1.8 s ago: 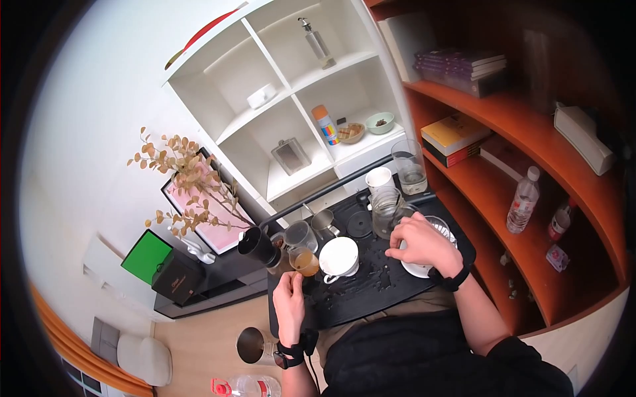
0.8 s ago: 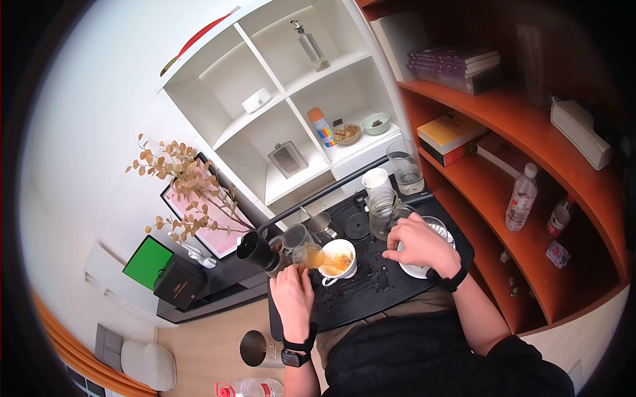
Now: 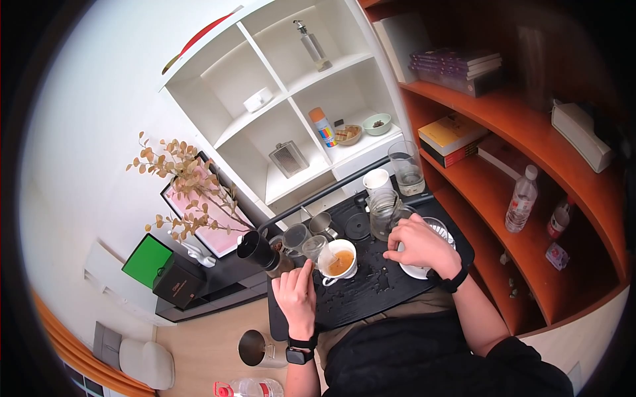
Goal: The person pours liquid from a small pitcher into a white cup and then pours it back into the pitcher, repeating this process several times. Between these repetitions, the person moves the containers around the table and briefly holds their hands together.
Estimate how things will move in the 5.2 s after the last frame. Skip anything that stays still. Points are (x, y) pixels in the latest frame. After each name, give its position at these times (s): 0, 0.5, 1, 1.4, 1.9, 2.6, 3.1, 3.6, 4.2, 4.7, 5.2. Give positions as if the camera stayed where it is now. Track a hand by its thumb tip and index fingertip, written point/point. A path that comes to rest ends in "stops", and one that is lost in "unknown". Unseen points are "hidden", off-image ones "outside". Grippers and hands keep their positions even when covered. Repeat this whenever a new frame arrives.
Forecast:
small glass pitcher with wooden handle: (316, 250) (301, 258) (304, 276) stops
white teacup: (338, 259) (338, 259) (338, 259) (338, 259) (338, 259) (337, 260) (336, 260) (337, 260) (339, 259) (336, 260) (282, 267)
left hand: (309, 272)/(308, 260) (297, 274)/(290, 270) (298, 283)/(296, 283) (306, 289)/(302, 293) (302, 291)/(297, 292) (330, 283)/(326, 283) (333, 280)/(327, 282) (345, 277)/(321, 265) (355, 271)/(314, 250) (352, 270)/(311, 248) (301, 275)/(258, 258)

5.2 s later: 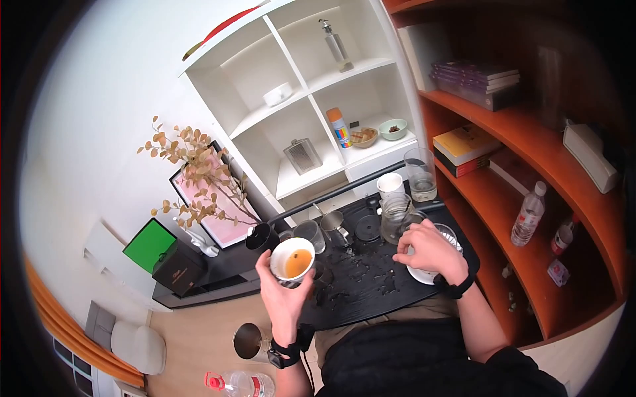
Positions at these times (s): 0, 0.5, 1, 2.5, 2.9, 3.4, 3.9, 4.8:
white teacup: (293, 261) (284, 271) (289, 272) (297, 263) (286, 261) (333, 261) (346, 259) (341, 259)
left hand: (311, 271)/(269, 251) (300, 279)/(264, 260) (302, 283)/(271, 260) (301, 283)/(293, 247) (301, 274)/(266, 246) (344, 277)/(315, 246) (358, 273)/(327, 244) (330, 292)/(294, 260)

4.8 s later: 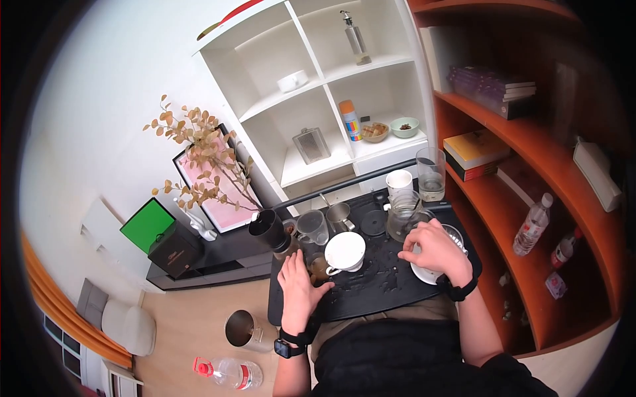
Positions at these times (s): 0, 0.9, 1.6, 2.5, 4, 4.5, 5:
small glass pitcher with wooden handle: (318, 266) (316, 264) (310, 253) (317, 243) (327, 245) (324, 245) (317, 258)
left hand: (331, 284)/(298, 250) (311, 275)/(306, 283) (301, 263)/(300, 277) (313, 257)/(307, 264) (321, 263)/(316, 261) (310, 260)/(308, 260) (303, 267)/(304, 276)

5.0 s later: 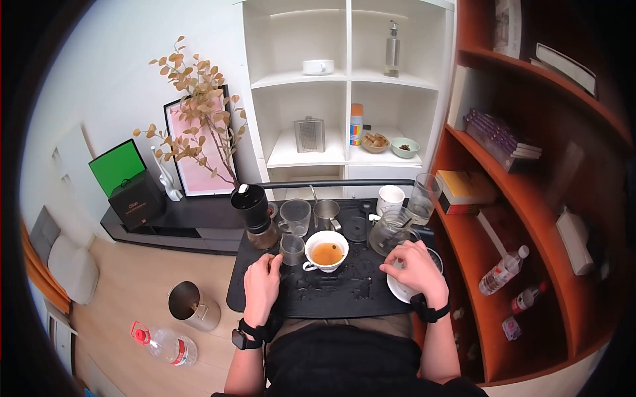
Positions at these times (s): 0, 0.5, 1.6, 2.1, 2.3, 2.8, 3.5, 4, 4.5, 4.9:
white teacup: (326, 251) (326, 251) (331, 251) (313, 243) (286, 237) (270, 244) (274, 244) (281, 240) (282, 233) (289, 238)
left hand: (279, 255)/(276, 265) (284, 267)/(276, 271) (338, 269)/(314, 225) (327, 263)/(293, 217) (300, 255)/(264, 210) (281, 260)/(252, 218) (281, 263)/(265, 219) (280, 263)/(287, 218) (275, 256)/(305, 227) (280, 261)/(298, 217)

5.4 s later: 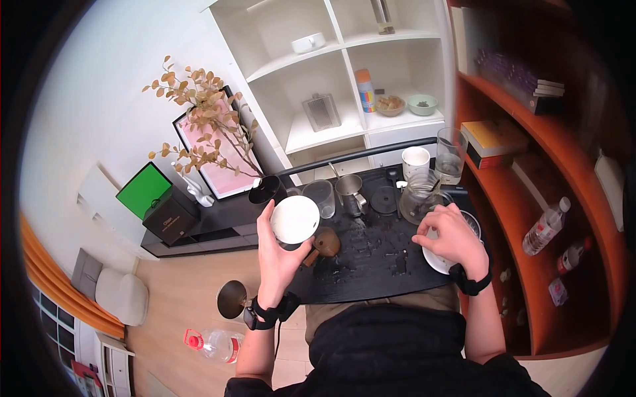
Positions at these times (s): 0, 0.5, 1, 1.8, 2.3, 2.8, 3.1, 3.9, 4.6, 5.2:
small glass pitcher with wooden handle: (326, 241) (326, 241) (326, 241) (326, 241) (330, 239) (323, 233) (317, 227) (323, 219) stops
white teacup: (295, 220) (359, 226) stops
left hand: (310, 237)/(271, 201) (369, 244)/(337, 206) (368, 244)/(339, 211) (314, 254)/(304, 254) (313, 252)/(311, 259) (304, 246)/(305, 254) (299, 242)/(301, 250) (318, 235)/(310, 242) (320, 234)/(312, 240) (321, 236)/(314, 234)

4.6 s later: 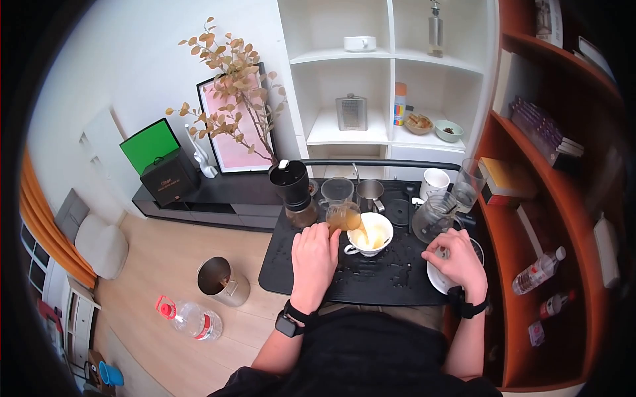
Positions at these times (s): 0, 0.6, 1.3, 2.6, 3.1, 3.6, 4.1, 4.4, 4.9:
small glass pitcher with wooden handle: (345, 216) (350, 216) (364, 221) (330, 235) stops
left hand: (337, 230)/(328, 235) (337, 232)/(331, 229) (343, 239)/(343, 226) (313, 234)/(311, 242) (318, 247)/(309, 257) (323, 254)/(316, 260) (325, 252)/(315, 252) (342, 257)/(336, 254) (356, 257)/(350, 234)

